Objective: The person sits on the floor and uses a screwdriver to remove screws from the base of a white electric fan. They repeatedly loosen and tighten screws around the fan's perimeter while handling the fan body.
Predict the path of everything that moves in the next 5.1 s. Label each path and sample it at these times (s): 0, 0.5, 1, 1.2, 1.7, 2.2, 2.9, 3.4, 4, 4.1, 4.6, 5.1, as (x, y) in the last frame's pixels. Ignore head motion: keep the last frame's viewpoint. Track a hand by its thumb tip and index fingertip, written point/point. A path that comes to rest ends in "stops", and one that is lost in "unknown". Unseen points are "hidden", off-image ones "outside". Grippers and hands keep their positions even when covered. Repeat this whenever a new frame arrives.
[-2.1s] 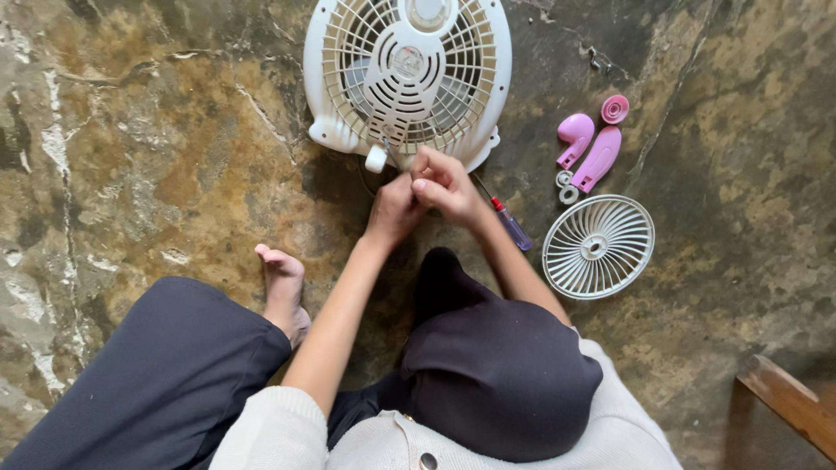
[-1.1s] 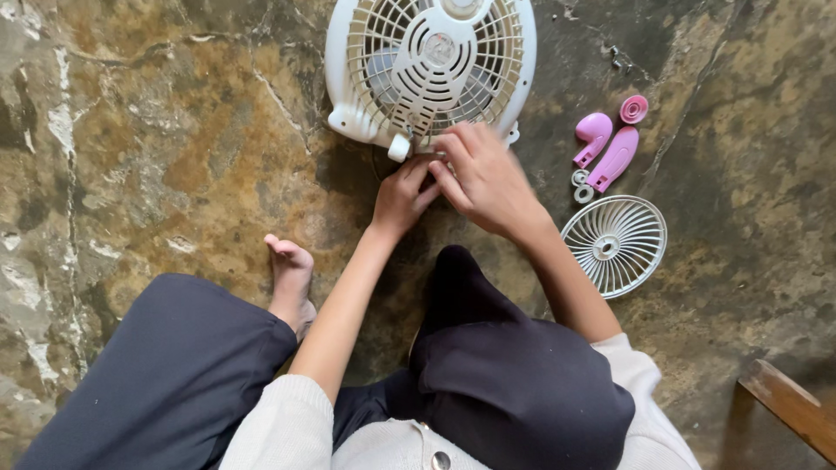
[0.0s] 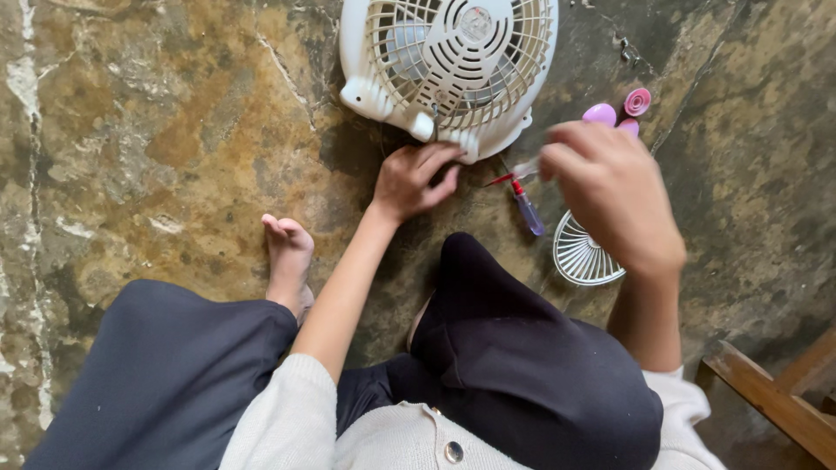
white electric fan: (449, 59) (447, 60) (479, 44) (540, 53) (610, 89) (569, 70) (547, 60) (518, 55) (432, 57) (426, 57) (431, 65) (427, 66)
clear-handled screwdriver with red shaft: (519, 172) (561, 144) (571, 150) stops
left hand: (454, 170)/(453, 156) (359, 47)/(349, 82) (430, 62)/(389, 12) (511, 104)/(473, 26) (568, 207)/(619, 156) (556, 175)/(606, 98) (600, 131)/(596, 43) (514, 62)/outside (322, 43)/(360, 53) (317, 47)/(356, 55) (314, 68)/(351, 75) (295, 74)/(348, 69)
right hand: (561, 172)/(557, 171) (561, 173)/(574, 172) (523, 156)/(523, 131) (508, 127)/(491, 120) (489, 157)/(466, 125) (456, 138)/(436, 119) (451, 142)/(439, 133) (476, 160)/(468, 149) (472, 156)/(501, 144) (484, 155)/(499, 137) (499, 140)/(501, 137) (504, 136)/(510, 121)

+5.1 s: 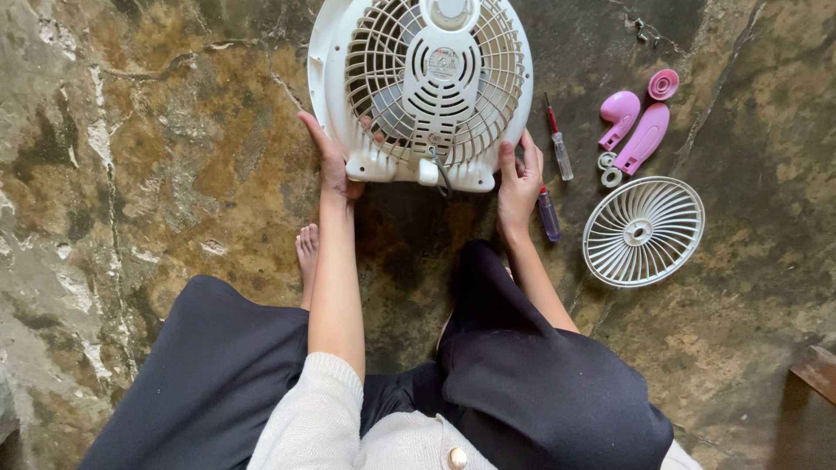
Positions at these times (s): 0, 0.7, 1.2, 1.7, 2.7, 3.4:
white electric fan: (422, 85) (441, 97) (452, 103) (451, 109) (433, 105) (436, 110)
left hand: (295, 115)/(350, 97) (325, 116)/(374, 112) (322, 110)/(382, 106) (334, 119)/(382, 112) (330, 98)/(335, 89) (326, 106)/(352, 90)
right hand: (509, 144)/(518, 126) (547, 109)/(536, 92) (562, 115)/(555, 92) (558, 111)/(547, 91) (537, 109)/(531, 85) (551, 101)/(561, 83)

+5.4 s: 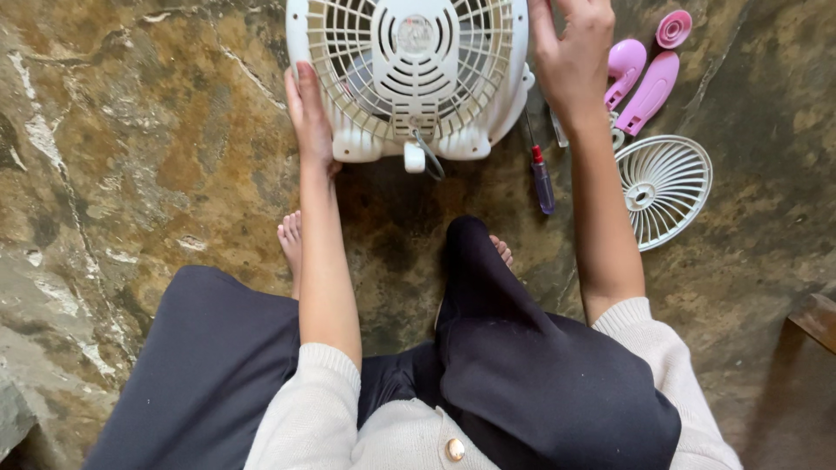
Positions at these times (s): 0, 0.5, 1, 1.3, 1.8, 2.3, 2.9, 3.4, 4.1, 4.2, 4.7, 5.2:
white electric fan: (409, 63) (409, 63) (410, 66) (427, 63) (425, 67) (437, 66) (442, 64) (466, 67) (446, 36) (445, 40) (450, 47) (456, 28)
clear-handled screwdriver with red shaft: (558, 128) (552, 110) (552, 161) (522, 180) (605, 121) (560, 143) (550, 149) (551, 156) (551, 161) (549, 153) (550, 165) (550, 165)
left hand: (306, 72)/(295, 64) (303, 75)/(289, 63) (301, 74)/(288, 52) (310, 54)/(314, 20) (307, 45)/(325, 30) (324, 19)/(337, 14) (334, 5)/(348, 6) unknown
right hand: (537, 4)/outside (544, 132)/(564, 121) (570, 173)/(574, 168) (530, 181)/(544, 186) (600, 131)/(616, 117) (567, 143)/(576, 139) (540, 154)/(552, 142) (546, 167)/(553, 151) (534, 182)/(563, 152) (540, 164)/(574, 168) (561, 171)/(573, 168) (530, 178)/(547, 171)

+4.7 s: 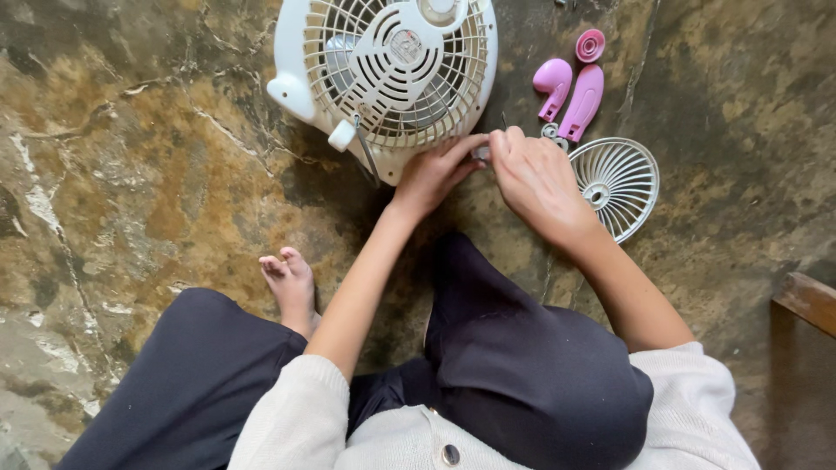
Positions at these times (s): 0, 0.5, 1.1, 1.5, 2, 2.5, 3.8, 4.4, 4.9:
white electric fan: (385, 72) (389, 56) (384, 55) (391, 52) (384, 57) (384, 56) (389, 69) (401, 75) (403, 76)
clear-handled screwdriver with red shaft: (481, 153) (478, 152) (476, 150) (473, 149) (479, 152) (467, 144) (442, 154) (464, 177) (479, 176)
left hand: (475, 163)/(479, 135) (465, 160)/(475, 137) (461, 169)/(475, 135) (465, 154)/(466, 135) (470, 171)/(469, 135) (443, 153)/(449, 139) (426, 167)/(428, 130) (423, 170)/(428, 136) (427, 173)/(434, 140)
right hand: (493, 158)/(502, 153) (467, 168)/(481, 160) (482, 164)/(467, 155) (474, 157)/(476, 145) (516, 136)/(506, 174) (482, 116)/(479, 121) (445, 151)/(465, 148) (476, 188)/(486, 176) (483, 184)/(483, 164)

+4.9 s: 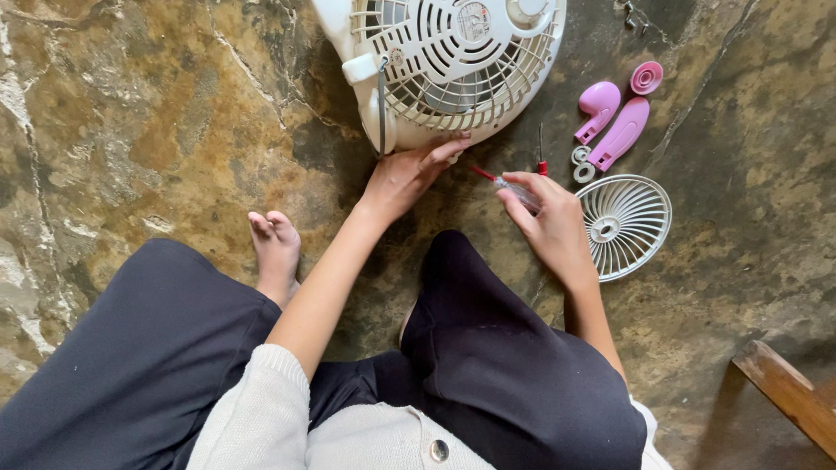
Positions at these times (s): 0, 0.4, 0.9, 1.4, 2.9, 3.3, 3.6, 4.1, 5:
clear-handled screwdriver with red shaft: (504, 185) (485, 173) (482, 167) (475, 163) (450, 153) (464, 158) (473, 162) (471, 164) hidden
right hand: (507, 194)/(511, 174) (485, 182)/(500, 181) (485, 171)/(503, 176) (477, 167)/(496, 173) (476, 168)/(467, 159) (462, 177)/(460, 159) (505, 148)/(502, 141) (514, 167)/(502, 193) (455, 146)/(462, 164)

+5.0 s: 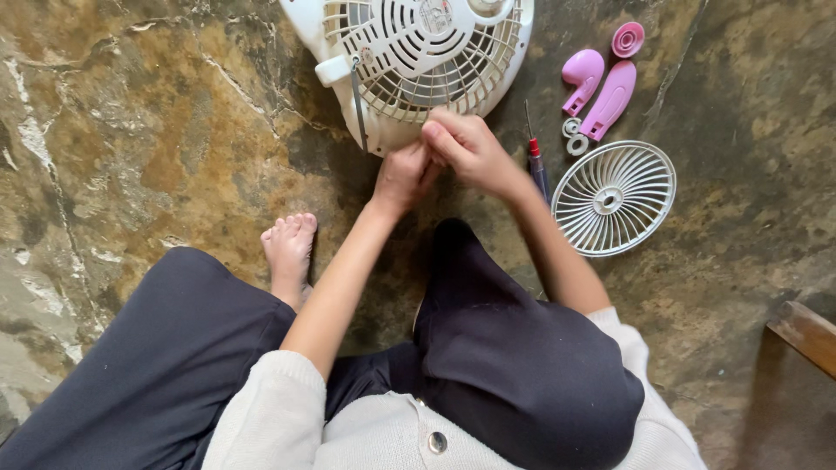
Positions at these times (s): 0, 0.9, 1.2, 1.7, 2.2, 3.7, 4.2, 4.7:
white electric fan: (415, 59) (422, 46) (412, 38) (408, 27) (402, 18) (410, 10) (409, 14) (410, 23)
clear-handled screwdriver with red shaft: hidden hidden (448, 158) (440, 153) (430, 148) hidden (434, 140) (424, 149)
left hand: (445, 157)/(442, 143) (444, 182)/(446, 162) (449, 162)/(448, 153) (444, 172)/(444, 155) (425, 140)/(425, 140) (440, 154)/(432, 117) (430, 151)/(439, 111) (427, 155)/(441, 111)
right hand: (429, 134)/(441, 152) (441, 194)/(469, 196) (459, 149)/(455, 150) (433, 170)/(439, 176) (429, 152)/(440, 131) (436, 117)/(445, 129) (446, 133)/(468, 135) (460, 163)/(442, 155)

